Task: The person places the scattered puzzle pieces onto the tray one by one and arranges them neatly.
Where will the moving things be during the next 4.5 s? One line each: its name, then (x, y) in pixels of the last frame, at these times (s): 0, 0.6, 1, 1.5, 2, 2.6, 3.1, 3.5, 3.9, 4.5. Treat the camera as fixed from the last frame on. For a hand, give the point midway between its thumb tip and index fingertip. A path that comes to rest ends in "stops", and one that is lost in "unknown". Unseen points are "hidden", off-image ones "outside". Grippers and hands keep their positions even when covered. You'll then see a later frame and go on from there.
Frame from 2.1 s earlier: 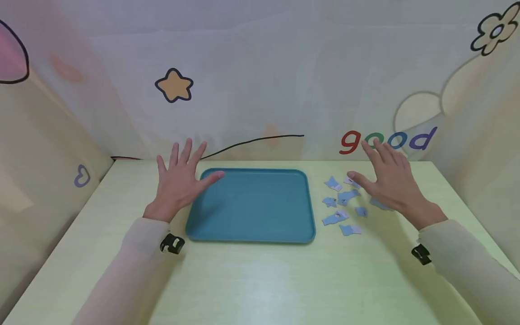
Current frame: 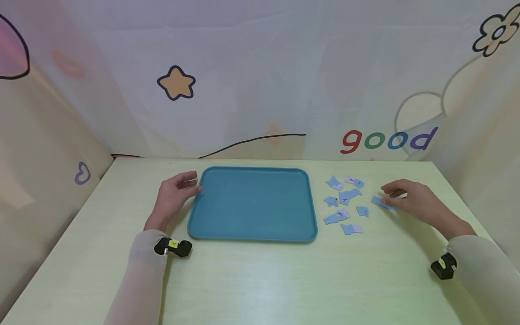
long plain blue puzzle piece: (383, 204) (381, 202) (381, 202) (381, 201) (367, 186) (329, 178) (302, 171) (285, 168) (268, 167) (241, 166)
right hand: (376, 193) (376, 200) (379, 202) (379, 201) (366, 187) (330, 180) (306, 173) (288, 170) (272, 169) (248, 166)

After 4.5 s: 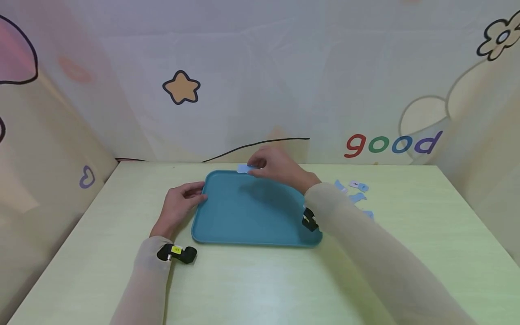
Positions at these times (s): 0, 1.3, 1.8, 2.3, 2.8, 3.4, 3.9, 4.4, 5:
long plain blue puzzle piece: (245, 170) (222, 178) (220, 181) stops
right hand: (252, 170) (229, 176) (228, 179) (228, 181) (237, 178) (268, 176) (303, 178) (333, 178) (353, 186)

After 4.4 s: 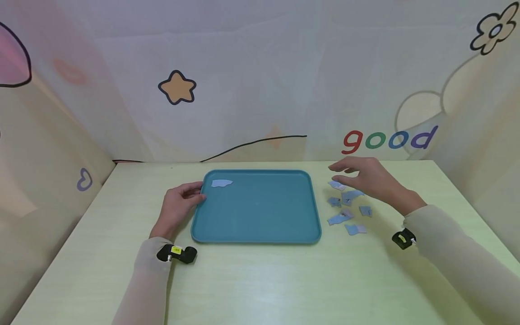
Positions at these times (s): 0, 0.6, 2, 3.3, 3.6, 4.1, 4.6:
jagged blue puzzle piece: (351, 196) (351, 196) (351, 197) (346, 186) (328, 179) (300, 173) (279, 171)
right hand: (330, 175) (351, 183) (353, 197) (349, 187) (334, 180) (309, 175) (288, 173)

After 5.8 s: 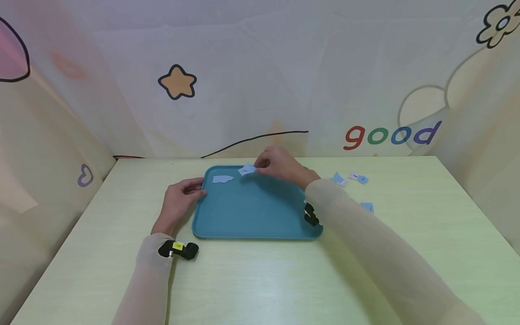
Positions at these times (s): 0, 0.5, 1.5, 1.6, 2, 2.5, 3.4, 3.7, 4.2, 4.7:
right hand: (259, 170) (257, 173) (258, 176) (259, 175) (269, 173) (296, 173) (336, 189) (339, 197) (341, 206) (343, 208)

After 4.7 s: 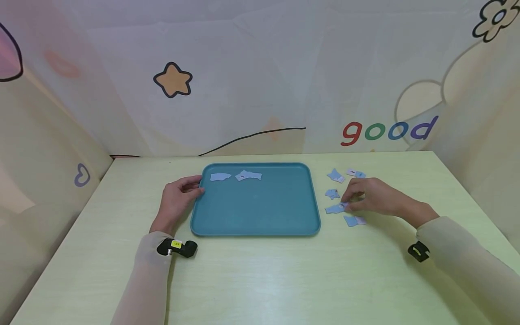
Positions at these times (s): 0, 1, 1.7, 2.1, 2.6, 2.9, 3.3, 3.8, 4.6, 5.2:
long blue and pink puzzle piece: (337, 209) (338, 200) (319, 186) (302, 178) (289, 172) (281, 173) (277, 174) stops
right hand: (341, 205) (342, 200) (325, 186) (309, 178) (297, 174) (288, 174) (284, 174) (282, 175) (291, 174) (320, 176)

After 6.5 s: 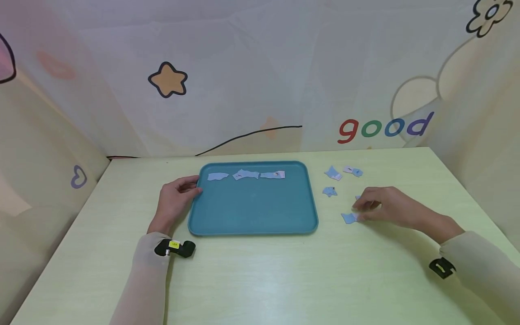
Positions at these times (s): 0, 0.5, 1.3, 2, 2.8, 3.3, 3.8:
short blue and pink puzzle piece: (350, 218) (350, 218) (350, 216) (330, 194) (302, 171) (295, 170) (294, 172)
right hand: (351, 212) (351, 216) (351, 214) (332, 195) (306, 173) (300, 171) (299, 173)

